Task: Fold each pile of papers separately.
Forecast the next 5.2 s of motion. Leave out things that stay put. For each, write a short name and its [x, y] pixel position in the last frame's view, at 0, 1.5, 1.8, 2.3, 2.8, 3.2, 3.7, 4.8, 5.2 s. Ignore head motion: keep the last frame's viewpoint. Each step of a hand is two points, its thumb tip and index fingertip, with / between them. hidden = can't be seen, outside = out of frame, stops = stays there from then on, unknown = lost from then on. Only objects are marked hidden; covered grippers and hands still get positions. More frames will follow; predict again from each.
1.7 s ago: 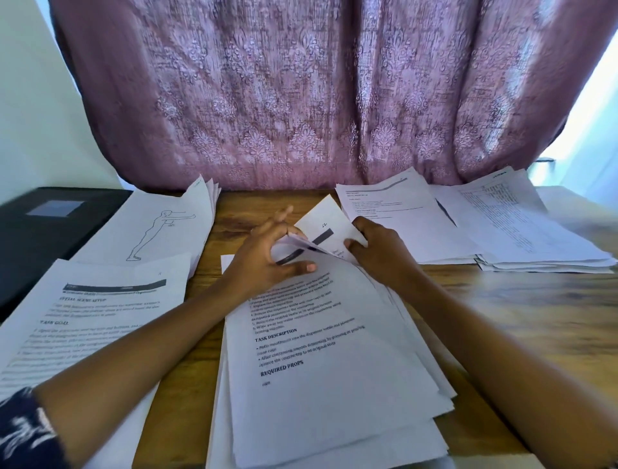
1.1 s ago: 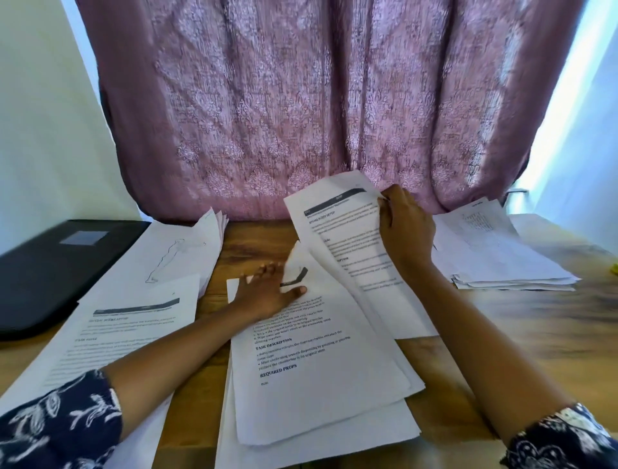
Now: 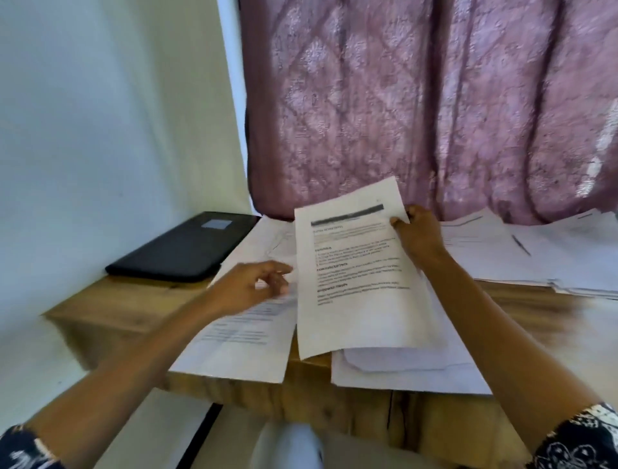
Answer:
stack of printed papers (mouthwash task page): [410, 366] [410, 366] [410, 366] [410, 366] [410, 366] [408, 270] [402, 289] stops
stack of printed papers (wardrobe task page): [241, 334] [274, 316] [273, 305] [264, 314] [278, 288] stops
printed sheet with dark header: [359, 271] [332, 349] hidden hidden hidden hidden hidden hidden hidden
left hand: [284, 300]/[293, 276] [251, 281]/[248, 265] [236, 290]/[236, 267] [237, 280]/[223, 257] [374, 273]/[370, 243] [383, 266]/[375, 247] [386, 276]/[387, 260] [380, 252]/[390, 249] [389, 276]/[390, 261]
right hand: [392, 219]/[393, 216] [326, 284]/[339, 269] [323, 276]/[323, 259] [326, 258]/[328, 249] [440, 239]/[430, 230] [420, 252]/[425, 233] [409, 270]/[405, 256] [405, 290]/[397, 280] [413, 283]/[412, 259]

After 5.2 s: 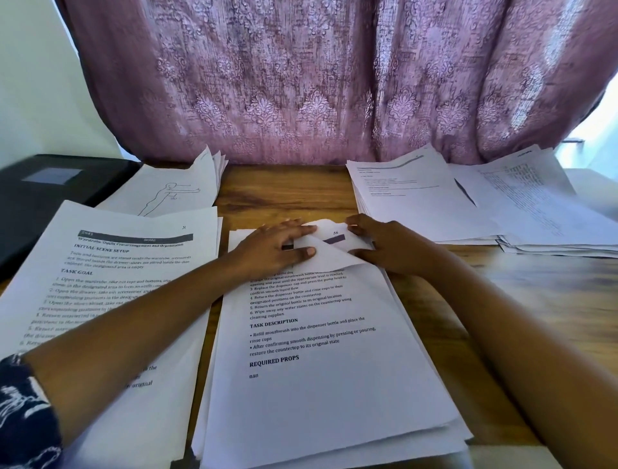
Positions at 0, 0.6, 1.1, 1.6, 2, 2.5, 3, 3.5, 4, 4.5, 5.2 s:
stack of printed papers (mouthwash task page): [323, 345] [322, 341] [323, 340] [324, 342] [323, 342] [325, 343] [324, 343] [327, 336] [341, 313] [337, 321] hidden
printed sheet with dark header: hidden hidden hidden hidden hidden hidden hidden [350, 219] [365, 197] [401, 224] [349, 13]
left hand: [314, 247]/[316, 223] [306, 210]/[320, 226] [311, 245]/[313, 221] [313, 248]/[319, 228] [312, 246]/[316, 225] [312, 243]/[319, 230] [312, 251]/[318, 231] [310, 213]/[321, 213] [316, 233]/[278, 174] [314, 245]/[301, 216] [250, 44]/[234, 11]
right hand: [346, 255]/[345, 219] [340, 242]/[339, 242] [344, 248]/[349, 205] [346, 239]/[347, 212] [340, 244]/[344, 199] [344, 238]/[343, 230] [352, 262]/[347, 218] [358, 228]/[362, 223] [380, 188]/[380, 180] [438, 148]/[436, 144] outside

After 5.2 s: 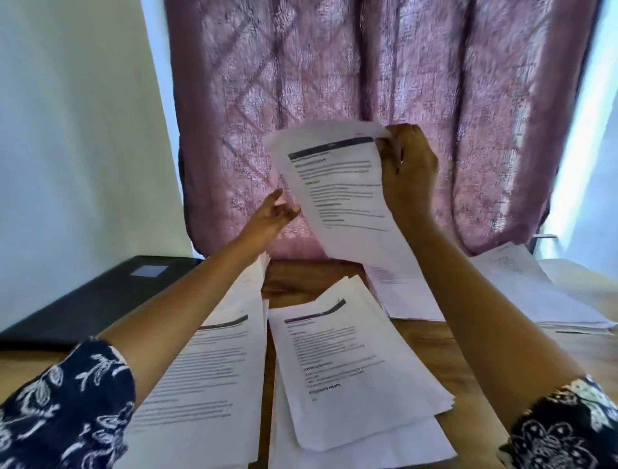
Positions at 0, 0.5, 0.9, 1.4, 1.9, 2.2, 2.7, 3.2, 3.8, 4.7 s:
stack of printed papers (mouthwash task page): [348, 372] [348, 372] [348, 372] [348, 372] [348, 372] [348, 372] [348, 372] [348, 372] [329, 371] [347, 341]
stack of printed papers (wardrobe task page): [198, 382] [198, 382] [198, 382] [187, 364] [221, 336] [216, 379] [238, 380] [201, 374] [194, 372] [194, 372]
printed sheet with dark header: [348, 198] [288, 268] [324, 314] [333, 326] [286, 358] [300, 369] hidden hidden hidden hidden
left hand: [299, 207]/[289, 189] [243, 252]/[245, 246] [203, 467]/[230, 383] [165, 416]/[184, 411] [167, 402]/[181, 400] [199, 419]/[224, 395] [190, 358]/[185, 331] [155, 361]/[156, 336] [286, 323]/[280, 292] [329, 301]/[324, 283]
right hand: [387, 142]/[385, 140] [327, 239]/[329, 227] [345, 288]/[346, 278] [357, 298]/[356, 289] [308, 320]/[313, 317] [287, 312]/[287, 322] [259, 340]/[268, 319] [240, 335]/[252, 307] [341, 288]/[339, 281] [356, 318]/[345, 308]

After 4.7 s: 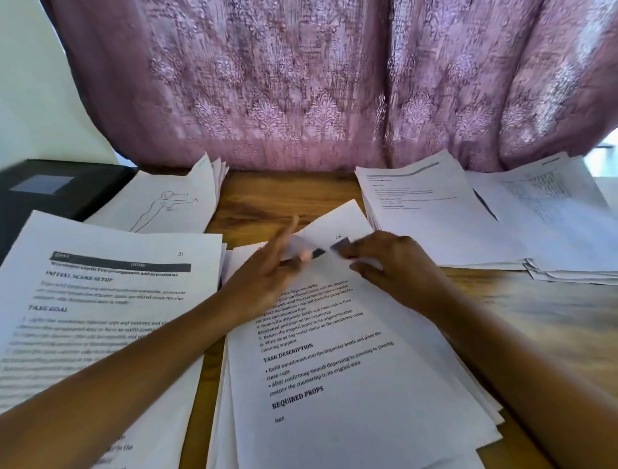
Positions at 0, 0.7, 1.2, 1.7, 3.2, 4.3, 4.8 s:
stack of printed papers (mouthwash task page): [348, 358] [340, 343] [336, 341] [337, 344] [338, 349] [347, 356] [320, 398]
left hand: [313, 248]/[305, 213] [322, 272]/[316, 239] [319, 259]/[306, 221] [316, 274]/[323, 245] [315, 266]/[322, 237] [320, 263]/[323, 243] [342, 337]/[354, 272]
right hand: [353, 267]/[337, 252] [364, 249]/[367, 238] [361, 245]/[356, 238] [357, 244]/[358, 230] [347, 267]/[342, 261] [355, 291]/[343, 261] [373, 284]/[364, 274]

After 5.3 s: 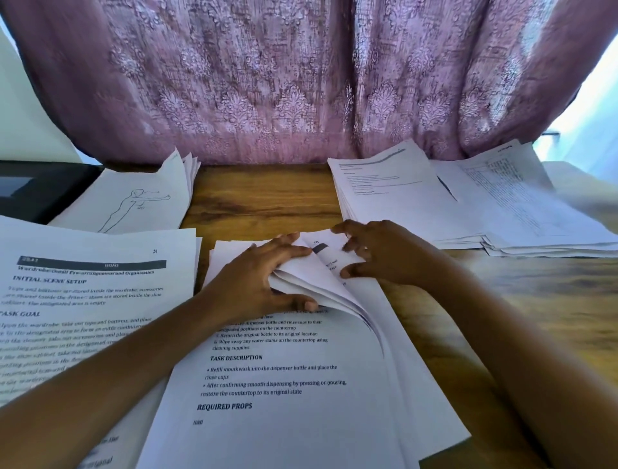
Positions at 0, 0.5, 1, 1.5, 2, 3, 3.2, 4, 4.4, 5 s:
stack of printed papers (mouthwash task page): [299, 366] [293, 364] [303, 361] [310, 365] hidden hidden hidden hidden hidden outside
stack of printed papers (wardrobe task page): [77, 331] [77, 331] [77, 331] [77, 331] [77, 331] [98, 328] [134, 360] [146, 347] [92, 355] [79, 354]
printed sheet with dark header: [391, 334] [397, 321] [388, 236] [404, 136] [333, 141] [245, 312] [258, 331] hidden hidden hidden
left hand: [318, 302]/[315, 246] [302, 283]/[297, 221] [302, 256]/[282, 212] [299, 245]/[279, 211] [124, 361]/[152, 290] outside/[39, 439] outside/[133, 439] outside/[33, 288] [3, 315]/outside [171, 270]/[163, 221]
right hand: [336, 272]/[332, 228] [345, 259]/[355, 253] [414, 171]/[414, 157] [489, 15]/[483, 24] [419, 55]/[415, 50] [297, 257]/[293, 248] [256, 277]/[253, 273] [180, 298]/[185, 260] [142, 293]/[162, 263] [250, 243]/[265, 230]

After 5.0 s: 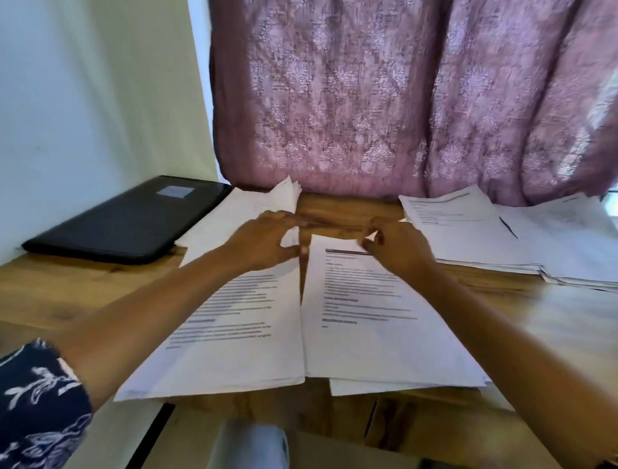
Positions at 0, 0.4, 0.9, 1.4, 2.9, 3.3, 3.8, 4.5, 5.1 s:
stack of printed papers (mouthwash task page): [377, 314] [403, 300] [411, 292] [416, 277] [407, 292] [408, 285] [407, 288] [408, 283] [409, 280]
left hand: [302, 245]/[298, 216] [378, 283]/[378, 251] [386, 277]/[383, 246] [380, 232]/[383, 222] [379, 264]/[382, 243] [380, 263]/[376, 234] [377, 264]/[373, 231] [372, 242]/[377, 235] [372, 258]/[375, 246]
right hand: [352, 236]/[360, 231] [398, 268]/[396, 249] [398, 265]/[399, 236] [398, 270]/[388, 255] [404, 263]/[403, 233] [404, 251]/[407, 226] [401, 264]/[397, 252] [395, 279]/[385, 277] [397, 255]/[400, 227]

